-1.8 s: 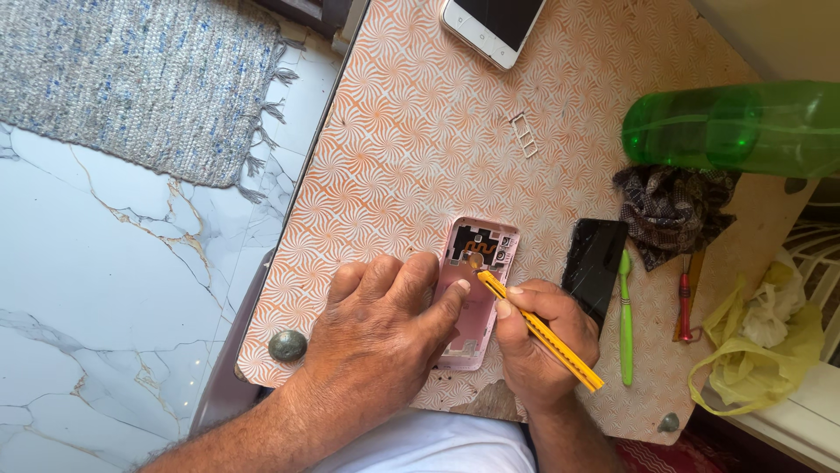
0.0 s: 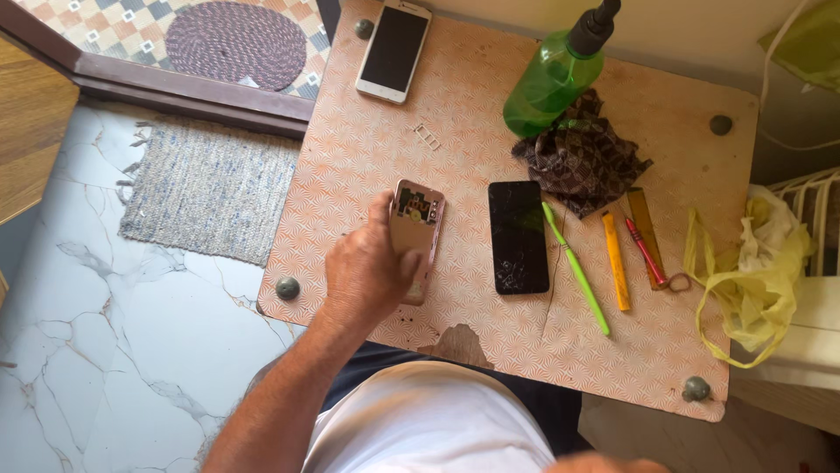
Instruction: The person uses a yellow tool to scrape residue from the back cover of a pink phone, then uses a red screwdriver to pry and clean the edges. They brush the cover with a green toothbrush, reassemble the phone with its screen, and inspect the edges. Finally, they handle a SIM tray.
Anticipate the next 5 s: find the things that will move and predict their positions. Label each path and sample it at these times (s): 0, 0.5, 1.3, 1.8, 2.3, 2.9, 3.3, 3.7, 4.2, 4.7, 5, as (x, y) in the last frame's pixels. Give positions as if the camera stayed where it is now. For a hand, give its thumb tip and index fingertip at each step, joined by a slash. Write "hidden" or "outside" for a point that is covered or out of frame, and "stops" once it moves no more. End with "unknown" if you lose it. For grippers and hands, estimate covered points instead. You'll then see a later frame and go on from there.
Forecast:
pink phone back cover: (413, 243) (418, 235) (445, 264) (453, 282) (450, 294) (443, 308) (442, 308) (422, 273) stops
yellow utility knife: (616, 261) (616, 261) (616, 261) (616, 261) (616, 261) (616, 261) (616, 261) (628, 265) (605, 291) (534, 284) (489, 289)
left hand: (416, 255)/(384, 192) (400, 229)/(421, 206) (418, 256)/(462, 251) (425, 277)/(466, 266) (428, 286)/(468, 268) (425, 289)/(468, 270) (438, 289)/(461, 270) (417, 268)/(406, 233) (431, 294)/(424, 251) stops

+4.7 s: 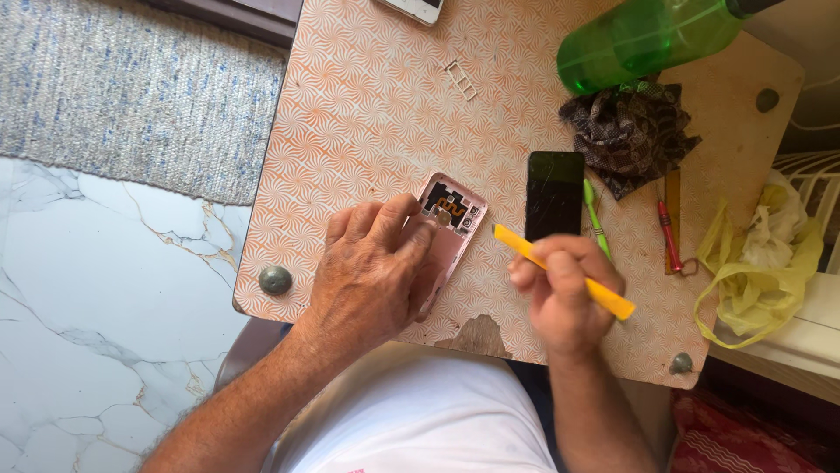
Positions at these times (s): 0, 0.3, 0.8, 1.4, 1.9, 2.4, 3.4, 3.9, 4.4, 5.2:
yellow utility knife: (562, 272) (509, 272) (508, 268) (504, 266) (502, 265) stops
right hand: (551, 259)/(543, 245) (490, 267)/(491, 255) (490, 256)/(497, 247) (485, 255)/(495, 249) (483, 255)/(494, 249) (484, 254)/(493, 248) (481, 254)/(491, 248) (479, 254)/(490, 248) (483, 253)/(493, 247) (476, 254)/(487, 247)

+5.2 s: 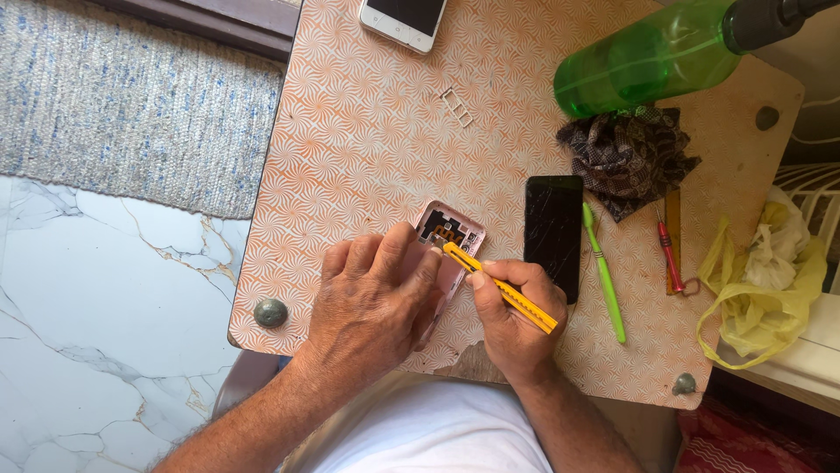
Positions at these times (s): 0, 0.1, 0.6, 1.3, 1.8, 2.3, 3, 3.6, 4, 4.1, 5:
pink phone back cover: (432, 273) (432, 273) (432, 273) (432, 273) (431, 272) (430, 270) (420, 268) (422, 251) (425, 251) (424, 251) (417, 245)
yellow utility knife: (500, 286) (501, 285) (501, 287) (500, 290) (502, 285) (514, 332) (648, 296) stops
green toothbrush: (605, 272) (605, 272) (605, 272) (605, 272) (605, 272) (605, 272) (605, 272) (524, 277) (468, 285) (470, 286) (613, 288)
left hand: (437, 306)/(434, 254) (436, 307)/(434, 255) (436, 306)/(434, 254) (435, 308)/(434, 254) (436, 306)/(433, 253) (433, 296)/(427, 247) (441, 298)/(404, 217) (437, 283)/(401, 184) (442, 280)/(405, 185) (442, 280)/(405, 185) (430, 274)/(397, 190)
right hand: (477, 277)/(489, 269) (479, 275)/(491, 268) (480, 276)/(493, 268) (480, 276)/(493, 270) (480, 277)/(491, 268) (497, 313)/(522, 311) (664, 292)/(671, 277) (518, 287)/(524, 265) (463, 295)/(466, 267) (469, 294)/(470, 269) (595, 287)/(610, 273)

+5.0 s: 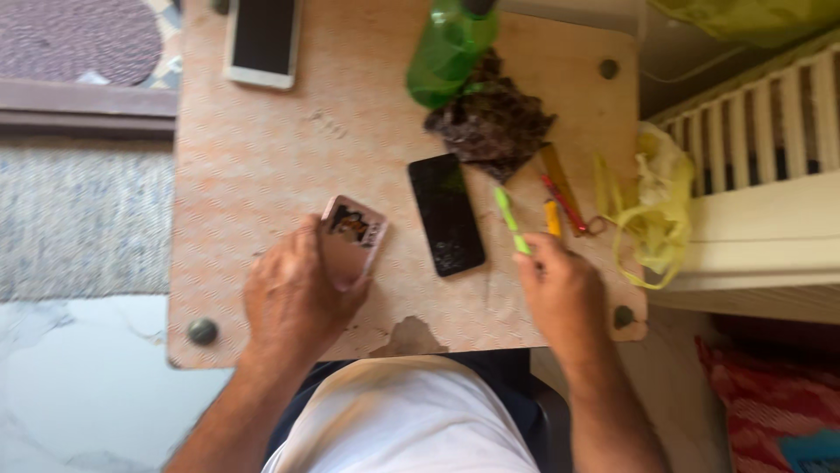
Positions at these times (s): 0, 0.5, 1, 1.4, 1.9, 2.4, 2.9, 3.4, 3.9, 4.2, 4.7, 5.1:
pink phone back cover: (344, 256) (326, 271) (328, 264) (343, 266) (349, 266) (354, 264) (359, 267) (362, 270) stops
green toothbrush: (524, 248) (507, 253) stops
red screwdriver: (563, 202) (563, 202) (561, 200) (580, 196) (570, 227) (403, 282) (405, 269) (390, 269) stops
left hand: (365, 281)/(312, 212) (310, 265)/(298, 224) (307, 252)/(302, 216) (317, 254)/(318, 226) (316, 253)/(317, 231) (377, 309)/(340, 267) (369, 304)/(348, 257) (364, 301)/(349, 260) stops
right hand: (519, 255)/(529, 239) (562, 249)/(572, 246) (558, 213)/(568, 208) (576, 215)/(582, 206) (582, 255)/(564, 224) (427, 281)/(423, 272) (408, 271)/(413, 261) (395, 270)/(400, 263) (395, 274)/(400, 267) stops

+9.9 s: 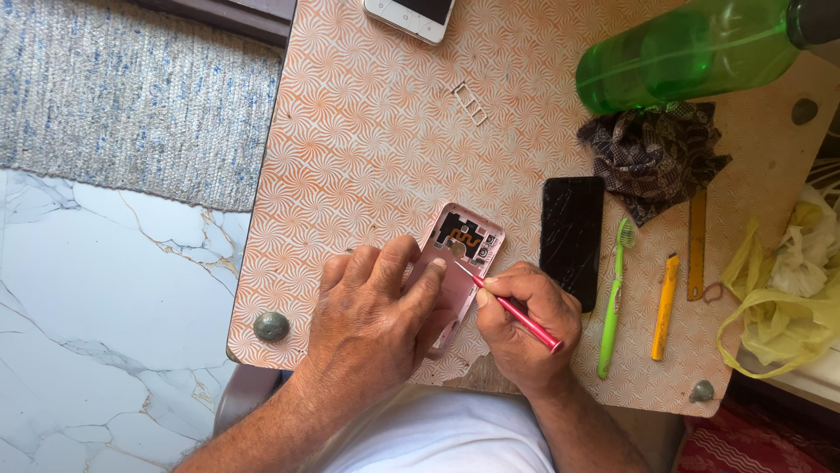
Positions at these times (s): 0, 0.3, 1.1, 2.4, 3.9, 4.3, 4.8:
pink phone back cover: (448, 279) (447, 279) (447, 279) (451, 272) (460, 251) stops
red screwdriver: (509, 306) (509, 305) (509, 306) (522, 320) (514, 341) stops
left hand: (443, 316)/(438, 264) (444, 313)/(437, 265) (443, 315)/(437, 265) (446, 303)/(436, 251) (442, 337)/(412, 252) stops
right hand: (483, 289)/(493, 285) (482, 289)/(492, 285) (481, 289)/(494, 285) (492, 305)/(501, 300) (481, 324)/(484, 319) stops

